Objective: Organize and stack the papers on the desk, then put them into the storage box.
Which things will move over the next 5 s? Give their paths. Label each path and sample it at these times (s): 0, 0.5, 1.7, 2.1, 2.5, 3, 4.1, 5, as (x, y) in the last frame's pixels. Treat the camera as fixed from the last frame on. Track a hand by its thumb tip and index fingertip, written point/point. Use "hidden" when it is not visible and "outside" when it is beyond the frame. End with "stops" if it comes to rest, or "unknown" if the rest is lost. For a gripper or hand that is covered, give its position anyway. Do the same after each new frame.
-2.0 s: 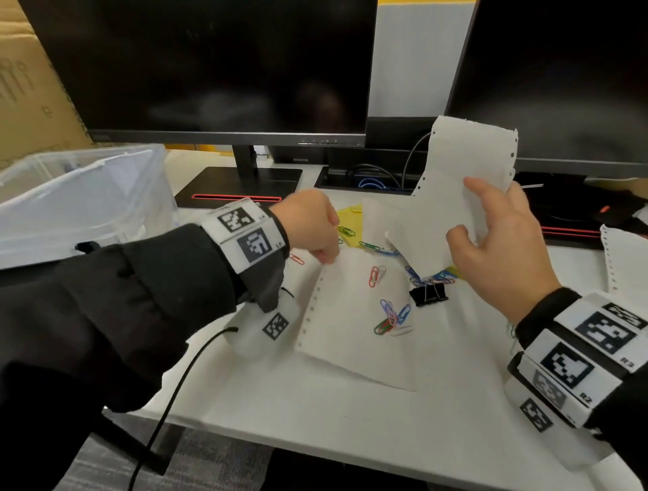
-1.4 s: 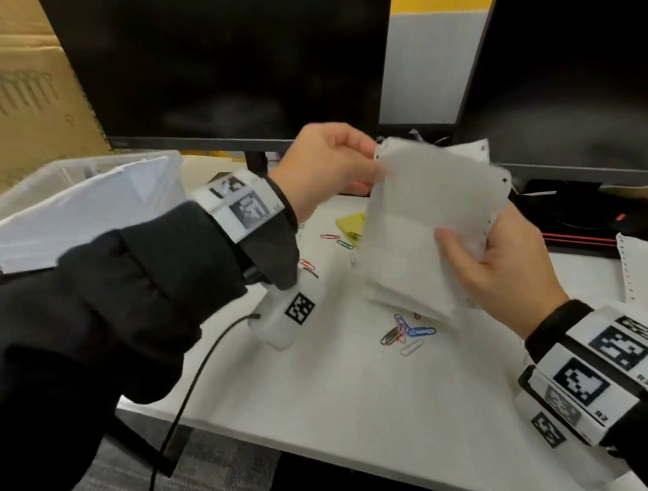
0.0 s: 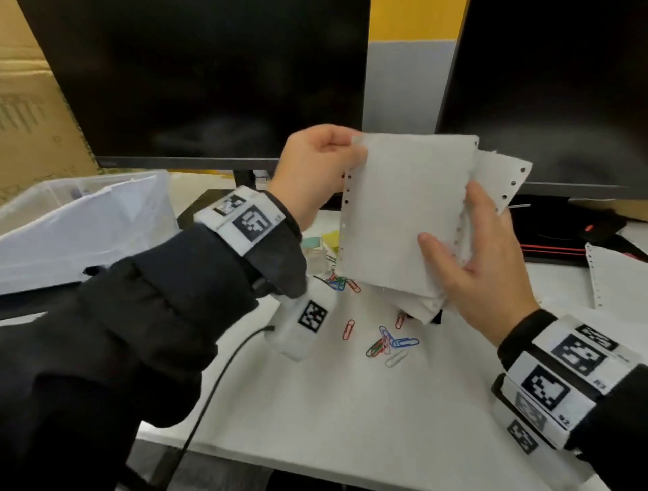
stack of white perforated papers: (496, 177) (429, 224) (471, 209) (514, 209) (418, 186) (454, 214) (426, 204) (389, 296)
white perforated paper sheet: (405, 211) (430, 206) hidden hidden hidden hidden hidden hidden
white perforated paper sheet: (620, 281) (620, 281) (550, 325) (521, 265) hidden hidden hidden hidden
white perforated paper sheet: hidden hidden outside outside (609, 262) (576, 270) (433, 199) hidden
left hand: (360, 148)/(367, 139) (405, 213)/(379, 201) (439, 235)/(445, 227) (497, 258)/(474, 241) (400, 199)/(385, 143) (414, 225)/(430, 222) (414, 198)/(382, 116) (381, 262)/(379, 204)
right hand: (423, 233)/(449, 175) (445, 235)/(497, 163) (568, 251)/(554, 247) (548, 218)/(544, 199) (560, 291)/(614, 256) (573, 290)/(581, 281) (452, 217)/(474, 188) (421, 285)/(413, 252)

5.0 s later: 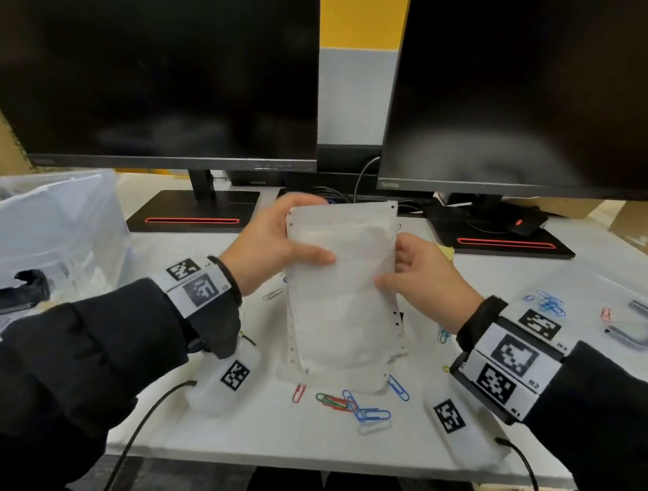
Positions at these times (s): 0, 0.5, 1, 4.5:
stack of white perforated papers: (344, 289) (329, 162) (329, 184) hidden
left hand: (336, 256)/(332, 201) (307, 158)/(299, 110) (301, 193)/(298, 148) unknown
right hand: (373, 277)/(367, 247) (356, 261)/(374, 219) (363, 266)/(351, 235) unknown

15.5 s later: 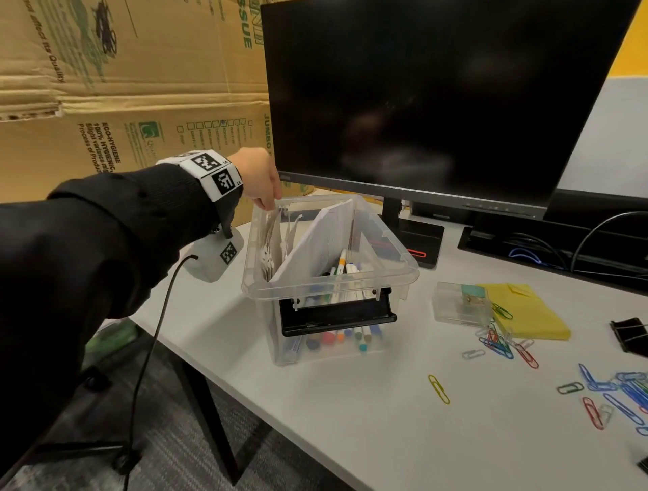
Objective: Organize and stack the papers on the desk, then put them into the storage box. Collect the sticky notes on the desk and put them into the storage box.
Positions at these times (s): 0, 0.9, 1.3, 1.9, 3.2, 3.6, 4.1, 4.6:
yellow sticky note pad: (526, 311) (526, 311) (526, 311) hidden (590, 313) outside outside hidden

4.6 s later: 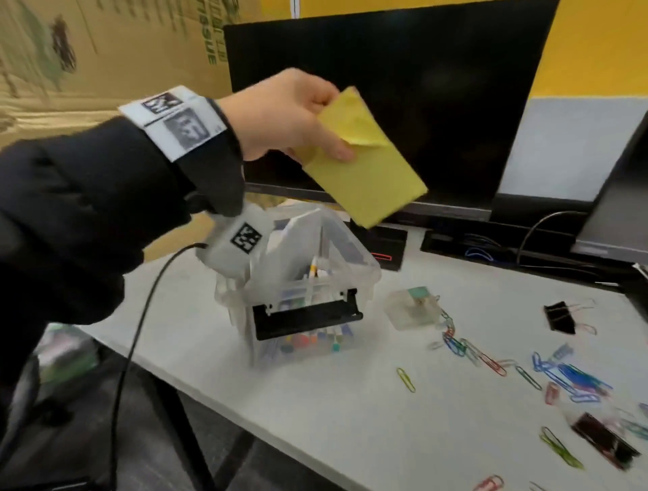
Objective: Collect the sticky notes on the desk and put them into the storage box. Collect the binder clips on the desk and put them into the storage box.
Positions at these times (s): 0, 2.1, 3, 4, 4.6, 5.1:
black binder clip: (605, 440) (605, 440) (580, 419) (593, 362) (582, 366) (604, 350)

